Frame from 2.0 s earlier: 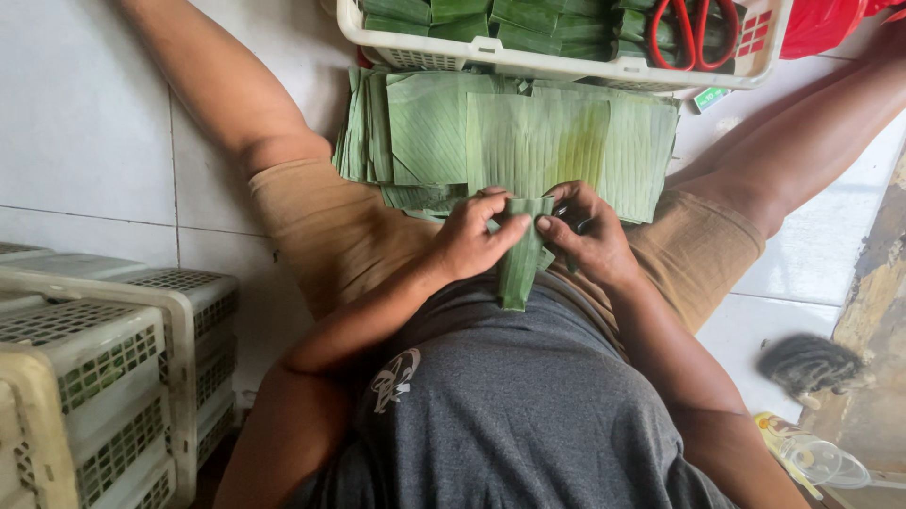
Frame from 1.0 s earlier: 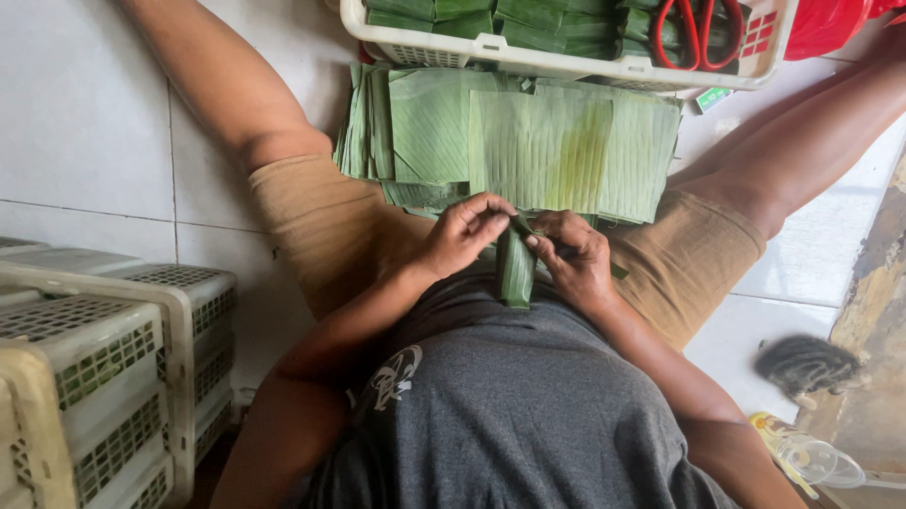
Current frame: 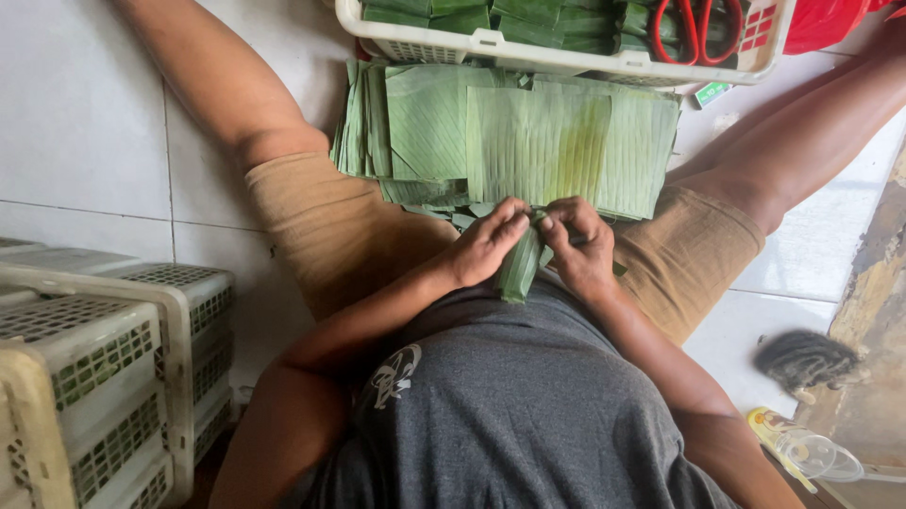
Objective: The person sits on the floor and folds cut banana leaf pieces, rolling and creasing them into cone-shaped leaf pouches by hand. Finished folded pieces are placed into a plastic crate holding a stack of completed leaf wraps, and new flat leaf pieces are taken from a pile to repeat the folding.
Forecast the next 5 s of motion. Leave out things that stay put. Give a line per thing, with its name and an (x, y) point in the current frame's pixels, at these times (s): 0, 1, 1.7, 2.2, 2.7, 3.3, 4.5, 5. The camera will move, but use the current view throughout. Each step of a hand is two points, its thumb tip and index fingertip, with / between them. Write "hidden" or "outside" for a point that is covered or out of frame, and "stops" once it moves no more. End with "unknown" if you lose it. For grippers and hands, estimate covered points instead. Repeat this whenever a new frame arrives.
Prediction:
folded banana leaf pouch: (521, 260) (496, 249) (490, 247) (435, 196) (439, 206) (427, 214) (484, 254) (480, 256)
small stapler: hidden (531, 241) (527, 235) (605, 191) (568, 199) (549, 210) (516, 233) (513, 232)
left hand: (527, 222)/(531, 225) (516, 215)/(510, 213) (507, 207)/(506, 217) (419, 160)/(446, 149) (431, 197)/(422, 141) (413, 192)/(428, 158) (500, 223)/(500, 213) (500, 225)/(493, 222)
right hand: (545, 220)/(547, 222) (512, 254)/(524, 206) (511, 245)/(524, 211) (609, 188)/(609, 155) (544, 203)/(563, 164) (528, 227)/(528, 192) (506, 252)/(519, 211) (504, 246)/(517, 220)

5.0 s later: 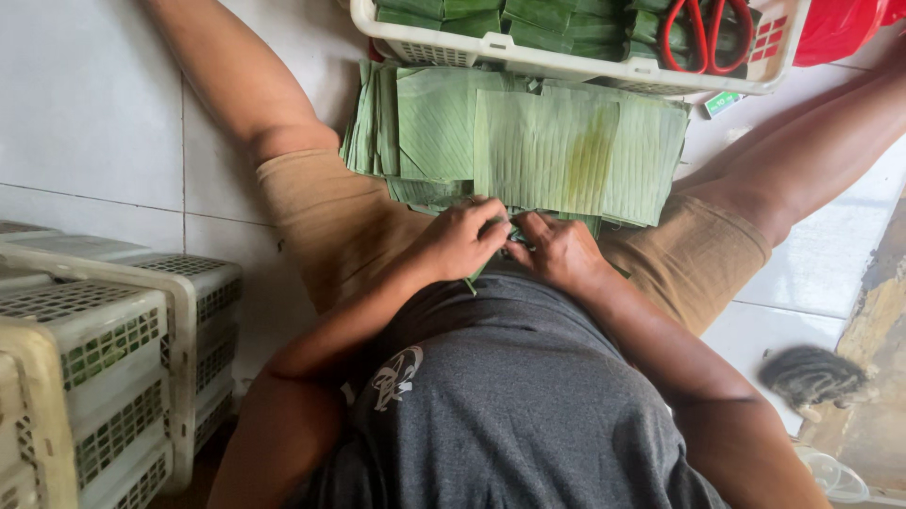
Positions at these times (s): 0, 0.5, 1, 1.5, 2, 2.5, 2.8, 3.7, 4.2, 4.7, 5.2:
folded banana leaf pouch: (484, 257) (465, 206) hidden hidden hidden hidden hidden hidden hidden hidden hidden
small stapler: (518, 235) (603, 194) hidden hidden hidden hidden hidden hidden hidden hidden hidden
pale leaf sheet with yellow streak: (575, 153) (575, 153) (574, 152) (609, 151) stops
green banana leaf sheet: (439, 123) (439, 123) (439, 123) (459, 118) (457, 119) (459, 122) (464, 122) (528, 161) (522, 162) (517, 167) (506, 179)
left hand: (505, 227)/(499, 224) (436, 169)/(470, 167) (32, 290)/outside (495, 182)/(493, 138) (495, 174)/(486, 151) (480, 175)/(464, 104) (461, 136)/(434, 91) (508, 164)/(503, 148) (503, 165)/(502, 158) (511, 168)/(496, 185) (502, 175)/(492, 188)
right hand: (509, 249)/(523, 224) (597, 194)/(601, 170) (556, 181)/(571, 151) (619, 185)/(628, 171) (562, 175)/(556, 162) (500, 131)/(525, 91) (504, 123)/(505, 112) (557, 181)/(561, 157) (540, 186)/(556, 173) (504, 211)/(522, 167) outside

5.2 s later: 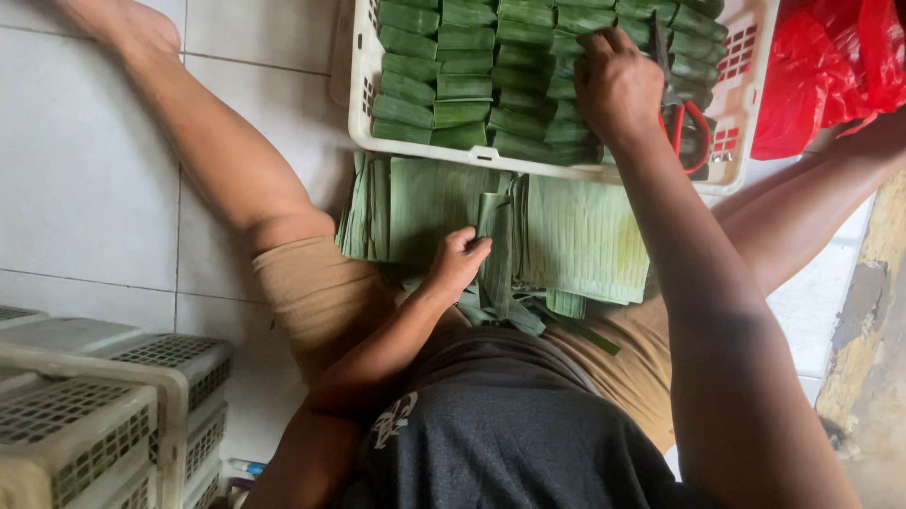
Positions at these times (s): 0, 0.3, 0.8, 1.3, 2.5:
green banana leaf sheet: (494, 252) (493, 254) (489, 247) (503, 249) (491, 289)
small dark green leaf roll: hidden hidden (556, 113) (506, 221) hidden
left hand: (490, 241)/(481, 254) (491, 241)/(481, 254) (483, 233)/(488, 236) (496, 228)/(501, 225) (497, 277)/(504, 268)
right hand: (583, 61)/(586, 39) (584, 43)/(585, 8) (567, 141)/(577, 111) (529, 278)/(520, 254) (506, 290)/(508, 265)

